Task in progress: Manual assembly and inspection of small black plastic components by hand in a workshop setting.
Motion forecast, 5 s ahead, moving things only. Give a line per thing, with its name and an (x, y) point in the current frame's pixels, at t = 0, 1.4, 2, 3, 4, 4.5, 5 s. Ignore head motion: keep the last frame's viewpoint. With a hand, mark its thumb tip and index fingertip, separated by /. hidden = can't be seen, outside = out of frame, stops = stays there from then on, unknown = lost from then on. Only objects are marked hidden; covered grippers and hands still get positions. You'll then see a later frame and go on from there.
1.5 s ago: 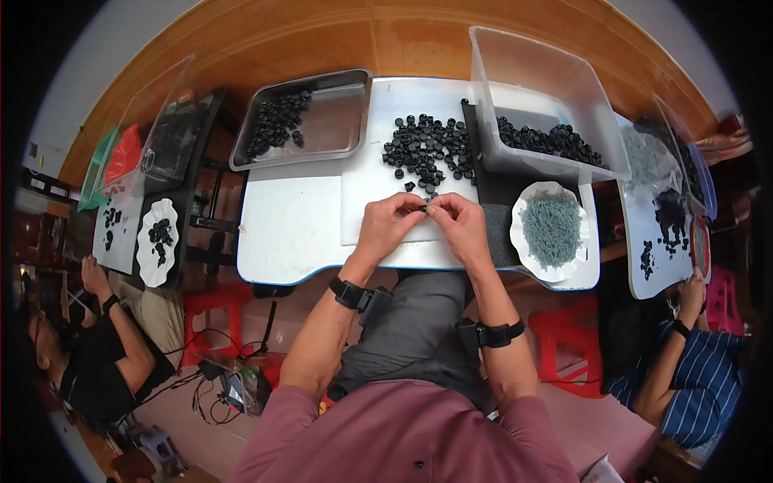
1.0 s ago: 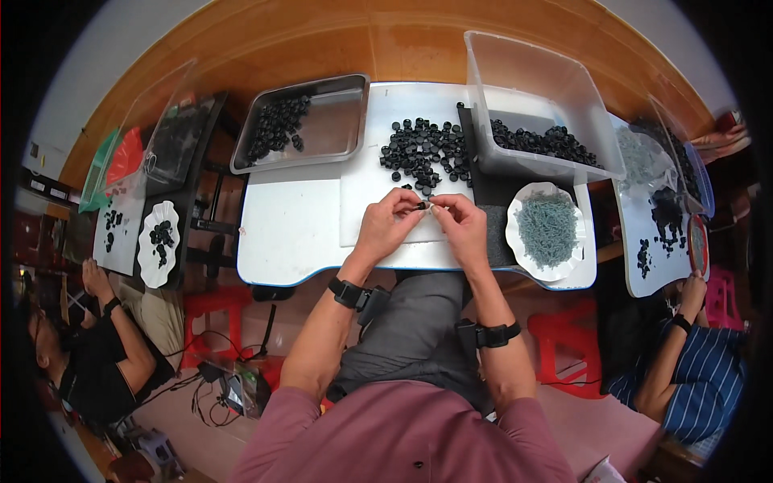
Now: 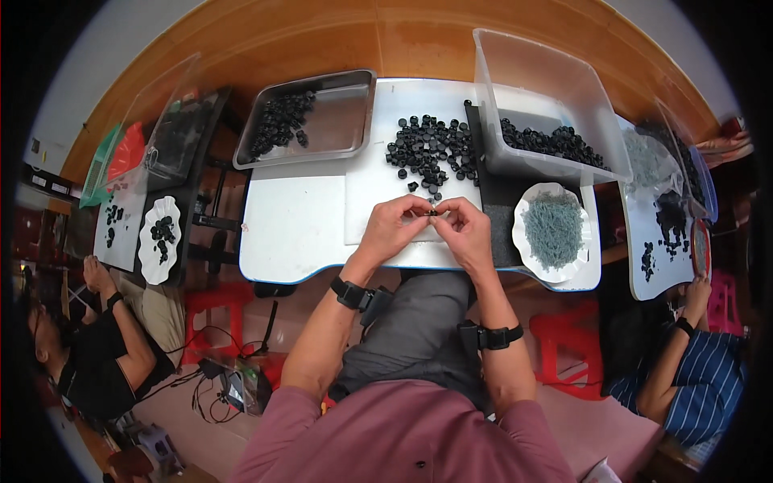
small black plastic cap: hidden (406, 200) (403, 205) (422, 207) stops
left hand: (427, 219)/(429, 208) (407, 210)/(409, 193) (398, 214)/(399, 199) (422, 213)/(418, 200) (427, 217)/(425, 202) stops

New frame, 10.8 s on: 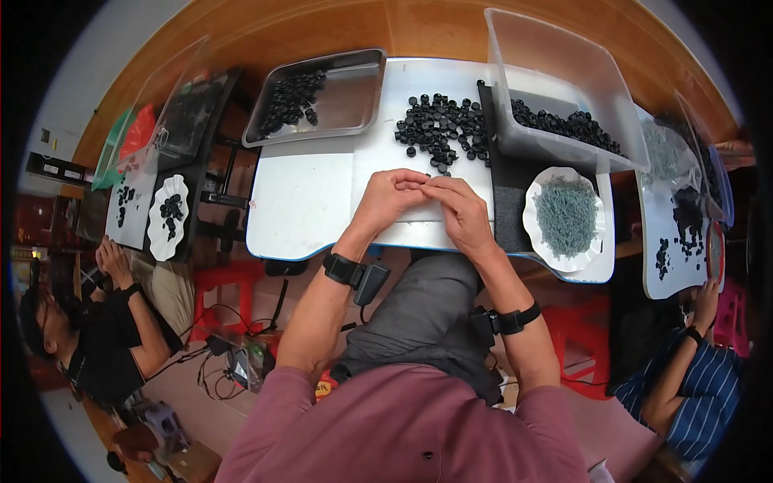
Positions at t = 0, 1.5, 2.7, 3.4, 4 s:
right hand: (444, 200)/(429, 186) (451, 194)/(446, 181) (452, 187)/(455, 179) (450, 196)/(453, 191) (445, 198)/(449, 196)

